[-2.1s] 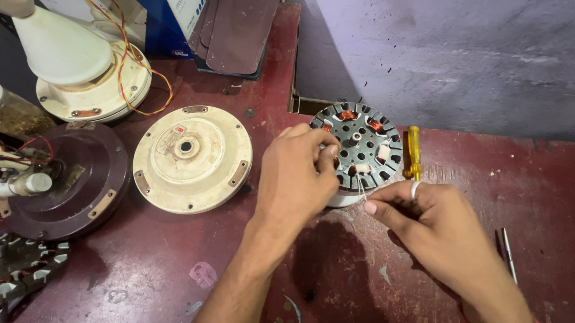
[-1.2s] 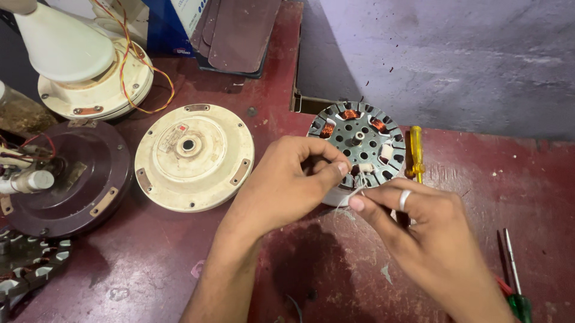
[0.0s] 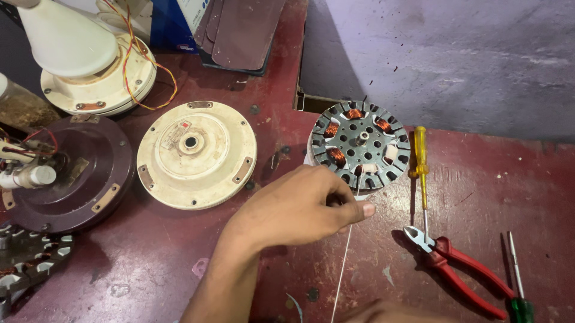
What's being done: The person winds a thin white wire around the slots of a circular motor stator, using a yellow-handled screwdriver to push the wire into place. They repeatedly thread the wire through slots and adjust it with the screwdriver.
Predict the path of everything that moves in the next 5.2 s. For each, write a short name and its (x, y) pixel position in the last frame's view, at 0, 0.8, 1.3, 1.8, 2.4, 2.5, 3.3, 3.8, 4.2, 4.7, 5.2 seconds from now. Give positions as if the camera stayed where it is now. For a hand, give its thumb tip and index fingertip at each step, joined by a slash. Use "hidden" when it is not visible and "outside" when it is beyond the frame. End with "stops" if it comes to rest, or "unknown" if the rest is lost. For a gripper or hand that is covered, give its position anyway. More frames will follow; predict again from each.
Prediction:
thin white wire: (346, 251) (364, 194) (359, 220) (359, 209) (355, 214) (354, 217) (381, 199) (364, 199) (363, 199) (357, 206) (360, 203)
left hand: (367, 210)/(339, 220) (346, 256)/(351, 262) (335, 177)/(325, 174) (357, 178)/(361, 164) (361, 177)/(364, 164) (361, 177)/(364, 165) (349, 181)/(362, 164) (352, 181)/(361, 163) (355, 179)/(352, 166) (356, 178)/(334, 173) (356, 179)/(333, 173)

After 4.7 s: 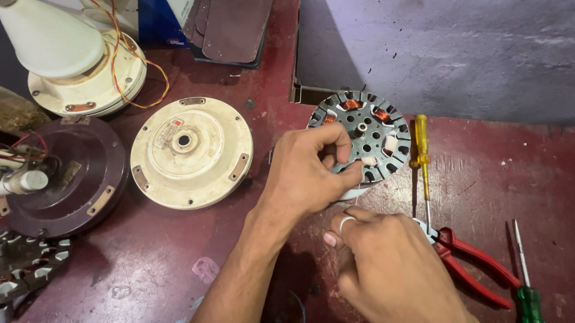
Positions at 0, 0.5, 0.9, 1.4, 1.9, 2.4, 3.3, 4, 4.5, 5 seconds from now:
thin white wire: (358, 196) (361, 192) (357, 193) (362, 215) (398, 206) (396, 233) (472, 175) (377, 164) (358, 184) (359, 185)
left hand: (358, 168)/(334, 163) (357, 169)/(333, 163) (357, 169)/(327, 164) (346, 186)/(358, 170) (365, 233)/(370, 221) (378, 280)/(394, 251) (370, 191)/(373, 164) (378, 157)/(374, 146) (357, 156)/(351, 153) (343, 144)/(343, 143)
right hand: (349, 260)/(341, 240) (342, 236)/(344, 231) (344, 255)/(333, 231) (361, 242)/(364, 235) (452, 192)/(448, 181) (452, 171)/(438, 162) (489, 144)/(493, 135) (383, 171)/(383, 158) (371, 177)/(371, 172) (386, 183)/(383, 183)

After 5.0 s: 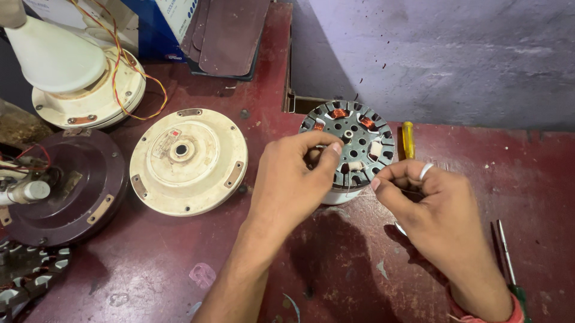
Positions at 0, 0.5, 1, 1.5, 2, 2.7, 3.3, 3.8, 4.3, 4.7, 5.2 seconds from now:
thin white wire: (352, 186) (350, 185) (349, 185) (356, 186) (342, 190) (356, 220) (348, 255) (336, 273) (355, 199) (365, 212) (356, 205)
left hand: (335, 146)/(335, 145) (338, 158)/(339, 146) (341, 160)/(341, 156) (312, 147)/(311, 145) (329, 181)/(329, 182) (327, 174)/(321, 188) (363, 227)/(329, 240) (331, 241)/(337, 243) (327, 242)/(336, 242) (343, 230)/(340, 224) (347, 182)/(341, 175)
right hand: (379, 183)/(376, 183) (365, 185)/(366, 180) (360, 183)/(362, 177) (367, 202)/(361, 194) (346, 202)/(344, 185) (355, 277)/(360, 270) outside unknown

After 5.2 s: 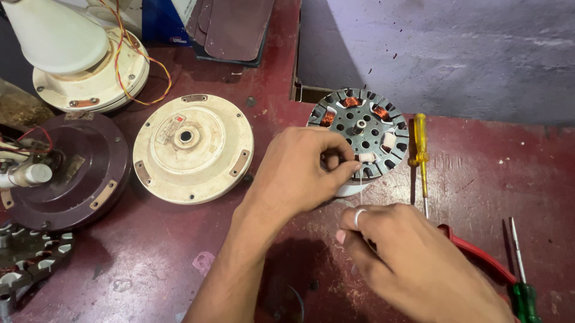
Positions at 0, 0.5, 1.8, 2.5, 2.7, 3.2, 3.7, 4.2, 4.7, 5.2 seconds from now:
thin white wire: (361, 191) (363, 192) (362, 190) (360, 193) (360, 194) (353, 205) (294, 228) (296, 234) (354, 167) (330, 183)
left hand: (353, 168)/(347, 160) (352, 162)/(350, 153) (352, 165)/(350, 157) (359, 163)/(345, 155) (358, 164)/(341, 157) (346, 162)/(335, 157) (353, 163)/(357, 148) (363, 157)/(355, 154) (345, 140)/(341, 140) (316, 205)/(308, 193)
right hand: (349, 242)/(357, 245) (347, 240)/(355, 245) (343, 238)/(346, 235) (341, 242)/(339, 234) (342, 247)/(335, 231) (320, 265)/(337, 270) (442, 201)/(450, 186) (407, 187)/(432, 186) (398, 177)/(420, 175) (394, 183)/(417, 183)

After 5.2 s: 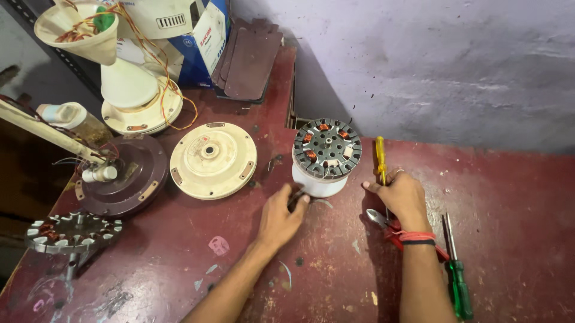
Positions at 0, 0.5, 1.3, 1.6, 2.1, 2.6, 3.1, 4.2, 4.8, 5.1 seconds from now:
thin white wire: (314, 182) (312, 223) (329, 207) (332, 217) (324, 178) (327, 177) (325, 169) (323, 173) (328, 176) (333, 179)
left hand: (303, 197)/(298, 191) (302, 269)/(305, 266) (292, 242)/(312, 209) (315, 254)/(330, 227) (307, 166)/(313, 151) (329, 170)/(325, 163) (322, 154)/(320, 157) (320, 155)/(325, 150) (323, 155)/(322, 152) (314, 136)/(313, 135)
right hand: (366, 186)/(385, 187) (365, 181)/(377, 162) (318, 258)/(315, 253) (368, 194)/(361, 196) (332, 177)/(336, 185) (328, 177)/(328, 183) (333, 166)/(333, 164) (332, 173)/(332, 168) (336, 185)/(339, 175) (335, 199)/(340, 197)

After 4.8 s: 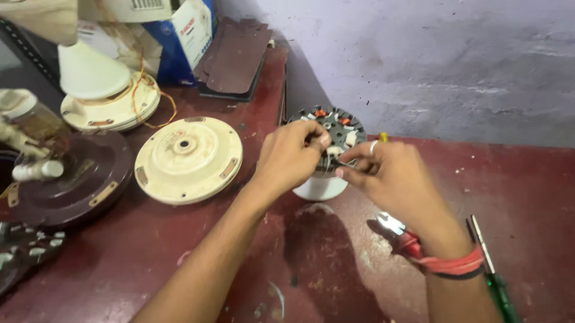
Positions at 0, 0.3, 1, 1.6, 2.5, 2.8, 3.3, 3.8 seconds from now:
thin white wire: (331, 165) (337, 167) (315, 148) (306, 156) (303, 206) (301, 237) (298, 244) (283, 247)
circular motor stator on white spool: (327, 135) (327, 135) (327, 135) (327, 135) (318, 139) (316, 141) (313, 133) (294, 162)
left hand: (324, 138)/(321, 137) (312, 117)/(310, 119) (302, 120)/(300, 126) (305, 129)/(307, 145) (298, 160)/(321, 147) (293, 154)/(297, 142) (282, 146)/(276, 150) (251, 198)/(247, 194)
right hand: (342, 174)/(344, 163) (341, 193)/(347, 191) (322, 161)/(308, 134) (315, 156)/(315, 150) (303, 254)/(309, 248) (303, 274)/(311, 276) (294, 285)/(297, 286) (293, 278)/(306, 254)

